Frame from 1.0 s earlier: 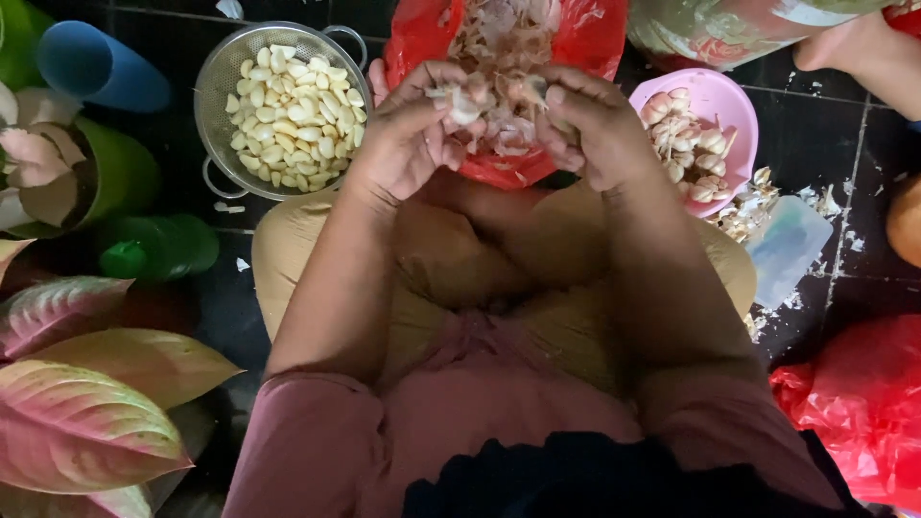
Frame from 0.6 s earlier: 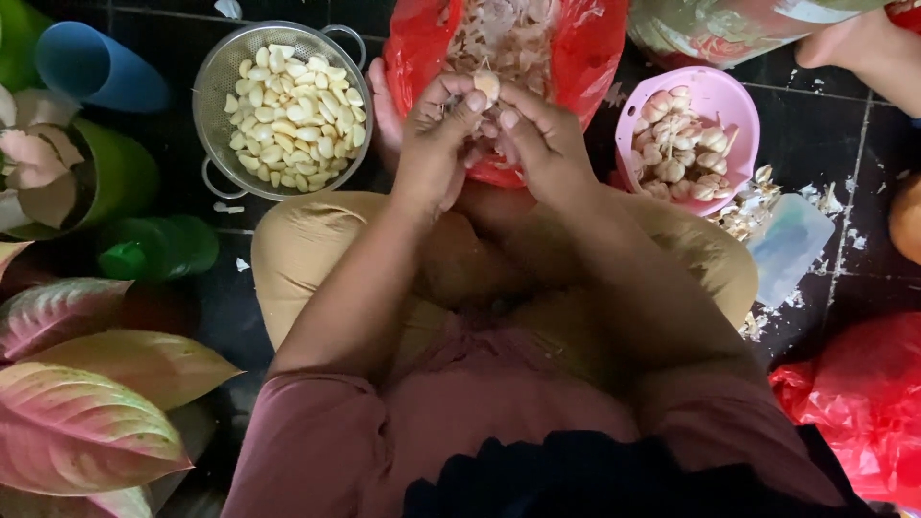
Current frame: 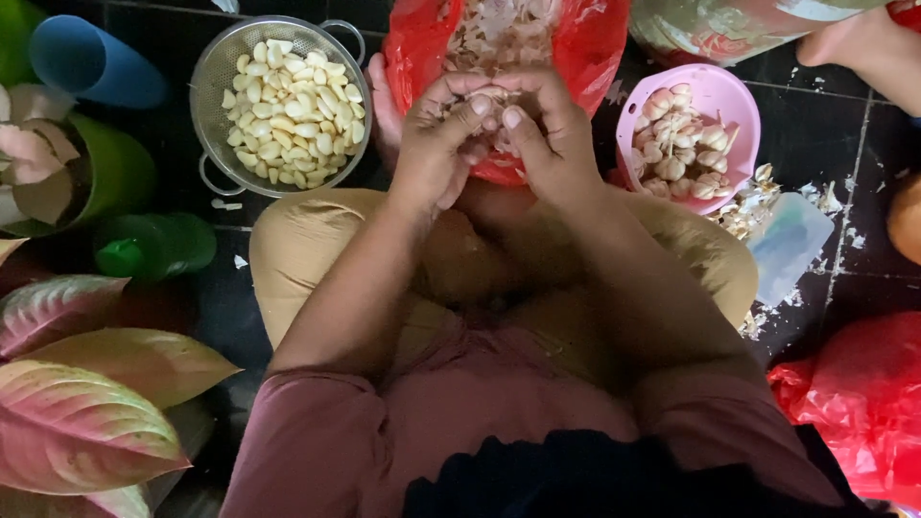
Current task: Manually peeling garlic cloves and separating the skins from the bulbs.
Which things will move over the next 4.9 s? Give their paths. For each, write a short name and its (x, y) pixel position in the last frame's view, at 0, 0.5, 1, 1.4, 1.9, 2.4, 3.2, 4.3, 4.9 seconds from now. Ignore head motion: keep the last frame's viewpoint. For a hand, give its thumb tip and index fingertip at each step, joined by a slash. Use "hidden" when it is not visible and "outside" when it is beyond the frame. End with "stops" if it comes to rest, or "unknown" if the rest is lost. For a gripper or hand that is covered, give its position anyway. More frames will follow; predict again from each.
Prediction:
single garlic clove: (491, 99) (490, 102) (493, 117) (499, 96) (464, 74) (488, 87) (491, 93) (485, 92) (411, 93)
partial garlic bulb with papery skin: (463, 124) (464, 123) (465, 133) hidden hidden hidden hidden hidden (395, 111)
left hand: (479, 105)/(478, 80) (479, 104)/(475, 87) (494, 126)/(494, 107) (492, 105)/(498, 79) (448, 84)/(454, 67) (486, 103)/(481, 72) (487, 107)/(483, 84) (482, 103)/(487, 65) (401, 103)/(405, 73)
right hand: (508, 116)/(504, 81) (506, 113)/(507, 84) (519, 106)/(515, 102) (531, 88)/(531, 95) (562, 70)/(562, 80) (510, 107)/(507, 80) (507, 109)/(506, 88) (538, 76)/(525, 48) (532, 82)/(525, 45)

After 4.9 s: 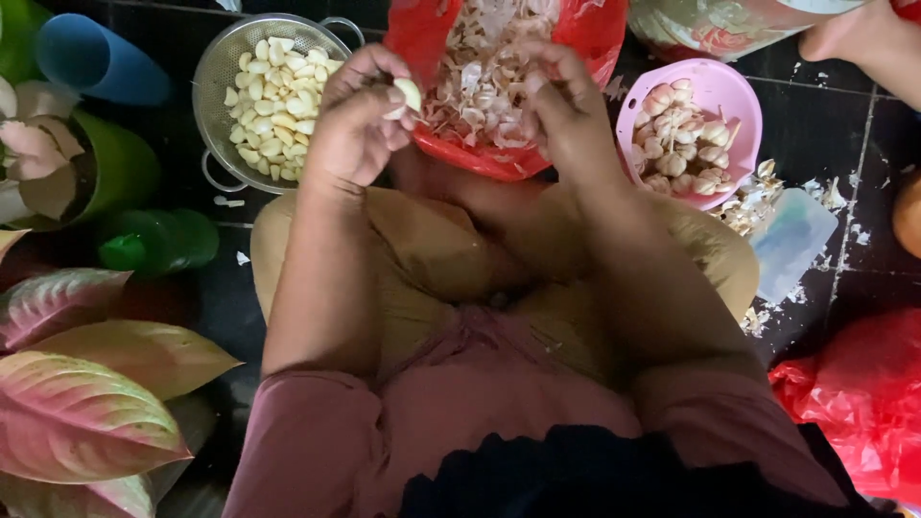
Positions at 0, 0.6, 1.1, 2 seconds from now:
partial garlic bulb with papery skin: (393, 111) (402, 88) (474, 88) (477, 100)
left hand: (398, 103)/(402, 73) (398, 97)/(400, 45) (481, 117)/(464, 75) (485, 126)/(469, 95)
right hand: (529, 81)/(522, 44) (515, 105)/(494, 63) (502, 116)/(495, 76) (508, 125)/(498, 94)

